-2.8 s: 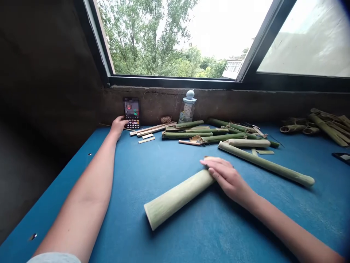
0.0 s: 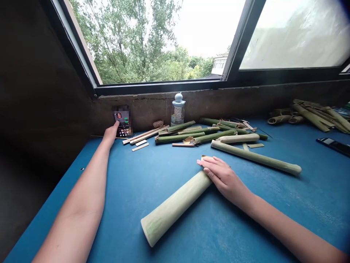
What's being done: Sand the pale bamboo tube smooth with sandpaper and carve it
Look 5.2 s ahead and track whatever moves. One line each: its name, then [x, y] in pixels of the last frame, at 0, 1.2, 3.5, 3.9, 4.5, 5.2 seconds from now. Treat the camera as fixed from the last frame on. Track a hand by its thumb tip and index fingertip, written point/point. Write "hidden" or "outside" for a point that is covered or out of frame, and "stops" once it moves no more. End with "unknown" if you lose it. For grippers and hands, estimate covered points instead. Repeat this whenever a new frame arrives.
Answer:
thick pale bamboo tube: [185, 196] [187, 187] [268, 163] [228, 211] [186, 183] [164, 158]
piece of sandpaper: [204, 158] [207, 159] hidden hidden [237, 135] [196, 133]
left hand: [119, 122]/[120, 128] [18, 80]/[40, 73] [191, 208]/[192, 183] [187, 261]/[190, 212] [173, 210]/[179, 196] [158, 172]/[158, 163]
right hand: [202, 177]/[192, 169] [211, 156]/[203, 159] unknown

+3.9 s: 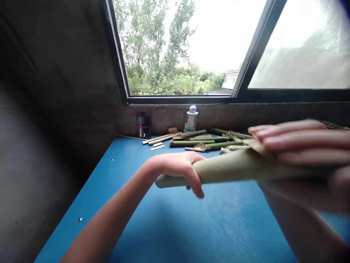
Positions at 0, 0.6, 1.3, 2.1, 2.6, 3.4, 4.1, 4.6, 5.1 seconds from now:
thick pale bamboo tube: [230, 167] [204, 161] [182, 153] [167, 153] [185, 178] [225, 157] [217, 134] [223, 126] [228, 146]
piece of sandpaper: [261, 149] [237, 130] [208, 136] [198, 138] [228, 164] [243, 130] [251, 126] [308, 122] hidden
left hand: [204, 202]/[205, 182] [192, 183]/[195, 177] [178, 162]/[177, 156] [168, 157]/[170, 152] [171, 208]/[172, 191] [204, 178]/[205, 162] [204, 120]/[199, 120] unknown
right hand: [340, 162]/[276, 163] [247, 127]/[226, 137] [212, 125]/[206, 137] [200, 132]/[200, 144] [243, 174]/[223, 173] [242, 119]/[237, 134] [266, 116]/[244, 126] [338, 122]/[299, 127] unknown

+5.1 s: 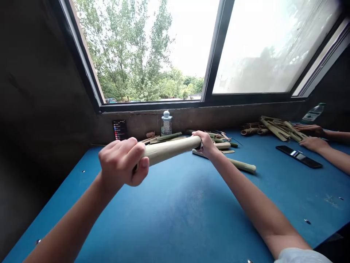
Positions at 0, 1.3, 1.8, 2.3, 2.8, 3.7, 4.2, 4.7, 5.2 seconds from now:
thick pale bamboo tube: [170, 150] [169, 147] [177, 145] [177, 157] [159, 144] [185, 137] [185, 134] [174, 135] [172, 145]
piece of sandpaper: hidden [199, 143] [207, 129] [197, 153] [187, 150] [215, 125] [227, 119] [207, 118] [199, 142]
left hand: [143, 159]/[143, 155] [151, 152]/[150, 152] [146, 149]/[147, 157] [167, 173]/[170, 155] [129, 134]/[131, 140] [159, 150]/[153, 135] [145, 135]/[144, 147] [139, 136]/[141, 134] [151, 149]/[147, 150]

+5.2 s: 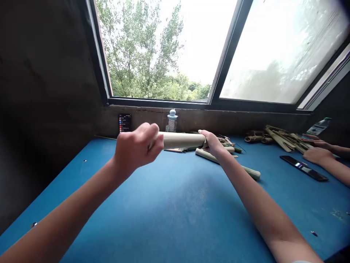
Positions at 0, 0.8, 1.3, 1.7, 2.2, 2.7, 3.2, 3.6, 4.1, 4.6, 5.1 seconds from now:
thick pale bamboo tube: [179, 140] [191, 139] [164, 140] [162, 146] [160, 156] [158, 166] [163, 172] [162, 175] [168, 186] stops
piece of sandpaper: [205, 142] [228, 126] [197, 148] [193, 149] [196, 141] [190, 159] [194, 154] [172, 167] [173, 165] [166, 167] [159, 178]
left hand: [162, 138]/[156, 139] [152, 137]/[153, 147] [134, 132]/[134, 136] unknown
right hand: [196, 133]/[196, 134] [238, 121]/[225, 126] [187, 137]/[187, 140] [191, 137]/[194, 148] [194, 140]/[194, 137] [186, 151]/[185, 150] [199, 152]/[195, 151] [178, 172]/[172, 165] [175, 172]/[168, 172] [171, 174]/[162, 177] [169, 176]/[162, 176]

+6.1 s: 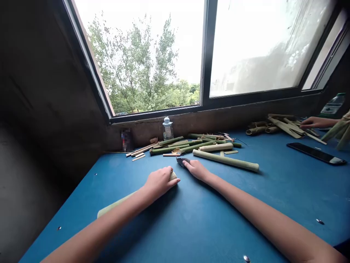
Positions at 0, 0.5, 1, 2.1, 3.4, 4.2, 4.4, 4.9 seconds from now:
thick pale bamboo tube: [131, 196] [146, 200] [156, 196] [153, 202] [78, 185] [150, 188] [153, 196] [155, 204]
piece of sandpaper: [182, 161] [167, 172] [167, 172] [167, 168] [200, 154] [178, 166] [172, 170] [172, 177]
left hand: [176, 180]/[170, 175] [120, 225]/[126, 205] [137, 227]/[139, 206] [137, 228]/[139, 211] [96, 193]/[108, 183] [132, 211]/[133, 202] [130, 216]/[131, 205] [131, 228]/[133, 219]
right hand: [180, 165]/[179, 161] [174, 167]/[168, 166] [165, 177]/[160, 180] [170, 168]/[165, 167] [210, 144]/[197, 146] [181, 158]/[169, 155] [171, 170]/[166, 169] [173, 167]/[177, 184]

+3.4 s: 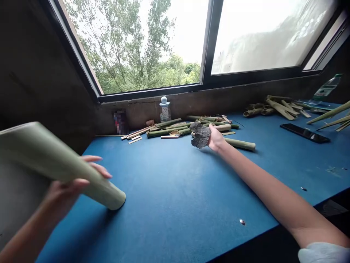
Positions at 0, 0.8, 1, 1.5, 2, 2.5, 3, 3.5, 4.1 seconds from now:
thick pale bamboo tube: [68, 168] [152, 169] [155, 176] [158, 183] [164, 166] [164, 173] [162, 172] [163, 173] [155, 168]
piece of sandpaper: [200, 135] [181, 145] [174, 151] [174, 157] [187, 135] [183, 151] [170, 147] [175, 146] [157, 157]
left hand: [92, 176]/[105, 165] [134, 191]/[134, 183] [132, 195]/[132, 185] [135, 206]/[136, 198] [157, 182]/[151, 180] [120, 134]/[115, 132] [123, 134]/[118, 134] stops
right hand: [210, 124]/[197, 127] [185, 137]/[171, 134] [173, 150]/[167, 150] [176, 147]/[180, 163] [187, 136]/[186, 143] [177, 155]/[173, 147] [173, 154]/[167, 152] [179, 151]/[172, 145] [164, 163]/[157, 158]

